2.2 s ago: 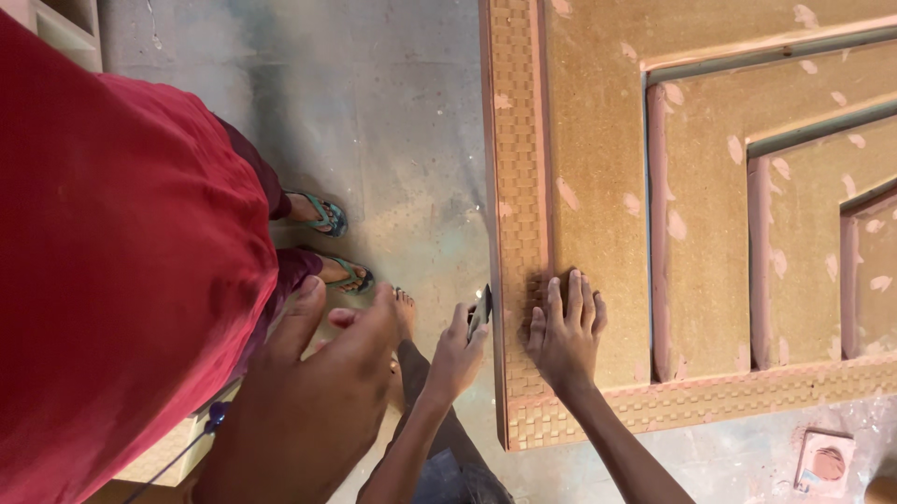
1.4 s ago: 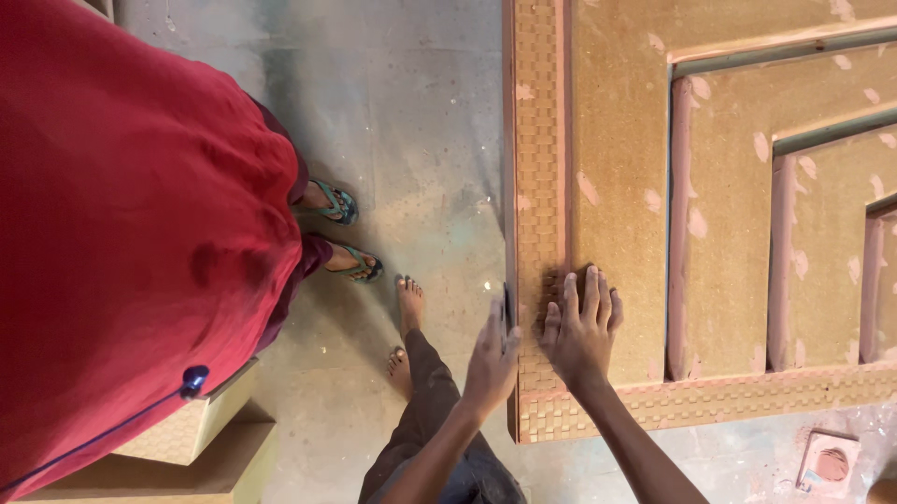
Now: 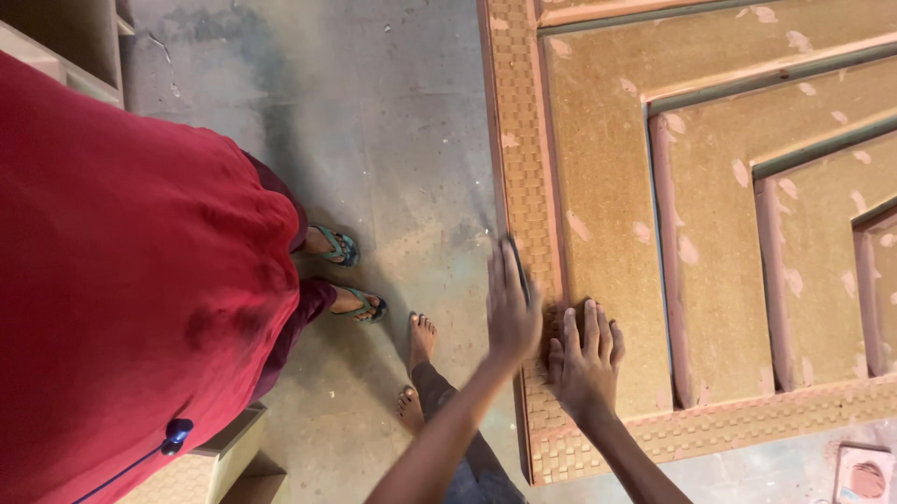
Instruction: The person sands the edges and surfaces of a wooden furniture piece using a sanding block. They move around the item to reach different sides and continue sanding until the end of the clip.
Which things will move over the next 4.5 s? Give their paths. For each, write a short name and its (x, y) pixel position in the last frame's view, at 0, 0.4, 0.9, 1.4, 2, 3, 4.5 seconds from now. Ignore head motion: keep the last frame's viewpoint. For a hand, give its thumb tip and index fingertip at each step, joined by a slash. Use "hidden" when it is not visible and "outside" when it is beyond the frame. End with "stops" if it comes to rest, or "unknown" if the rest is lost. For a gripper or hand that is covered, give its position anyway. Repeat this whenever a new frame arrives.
small dark sanding block: (517, 267) (519, 313) (522, 369) (524, 424) hidden (489, 16) hidden
left hand: (533, 283)/(501, 251) (538, 332)/(506, 308) (537, 399)/(516, 368) (545, 433)/(513, 399) (519, 223)/(493, 192) (504, 65)/(482, 35) (500, 115)/(478, 94)
right hand: (557, 342)/(573, 310) (558, 342)/(574, 310) (557, 347)/(572, 316) (557, 342)/(572, 311) (553, 338)/(572, 308) (527, 98)/(568, 77) (521, 107)/(568, 77)

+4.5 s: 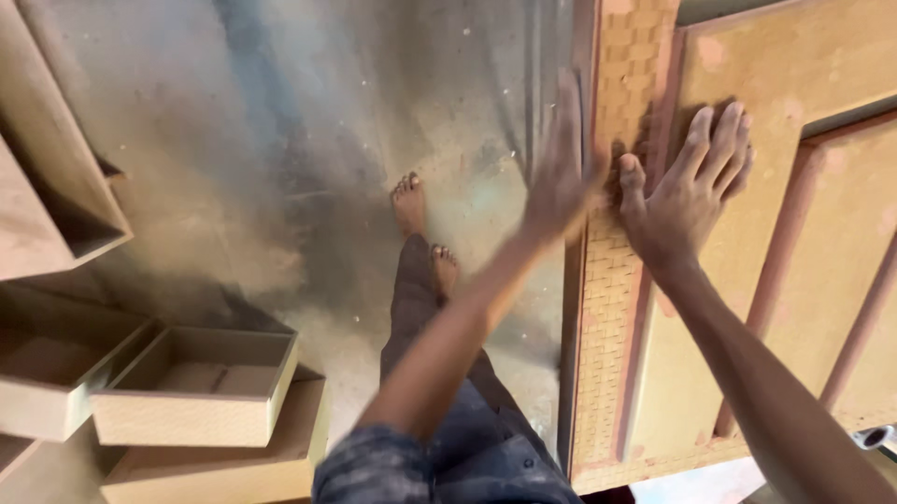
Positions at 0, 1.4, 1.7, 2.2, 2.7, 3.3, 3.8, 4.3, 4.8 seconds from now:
left hand: (602, 188)/(564, 122) (598, 235)/(555, 181) (605, 173)/(567, 121) (599, 114)/(560, 57) (617, 5)/outside outside outside outside outside

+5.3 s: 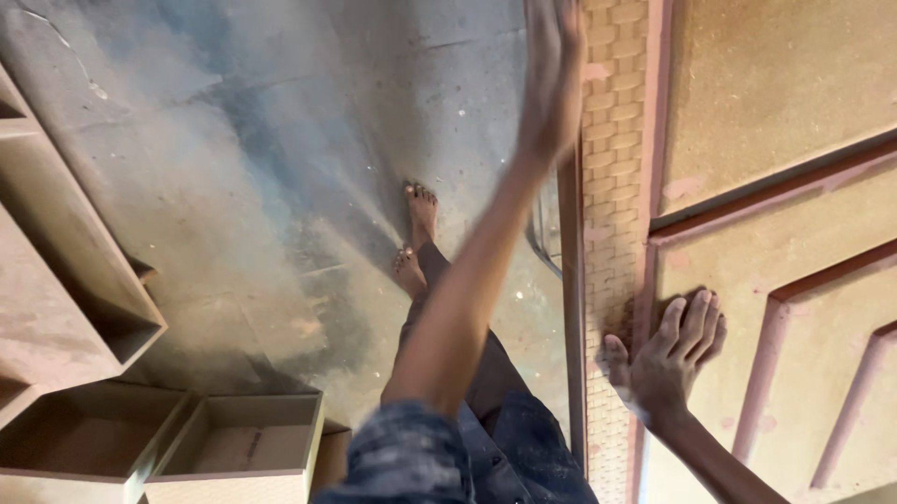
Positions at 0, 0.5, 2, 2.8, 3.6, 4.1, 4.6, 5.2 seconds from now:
left hand: (574, 116)/(533, 70) (607, 71)/(546, 20) (601, 11)/outside outside outside outside outside outside
right hand: (614, 339)/(685, 305) (615, 340)/(683, 303) outside outside outside outside outside outside

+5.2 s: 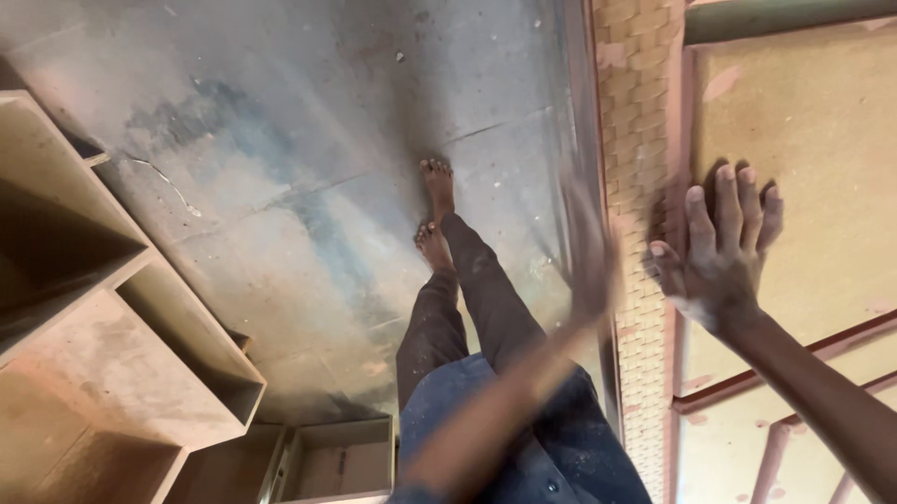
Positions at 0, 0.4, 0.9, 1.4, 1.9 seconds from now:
left hand: (619, 207)/(568, 138) (626, 262)/(577, 193) (615, 171)/(563, 80) (601, 103)/(542, 31) outside
right hand: (654, 243)/(694, 184) (657, 240)/(695, 185) outside outside outside

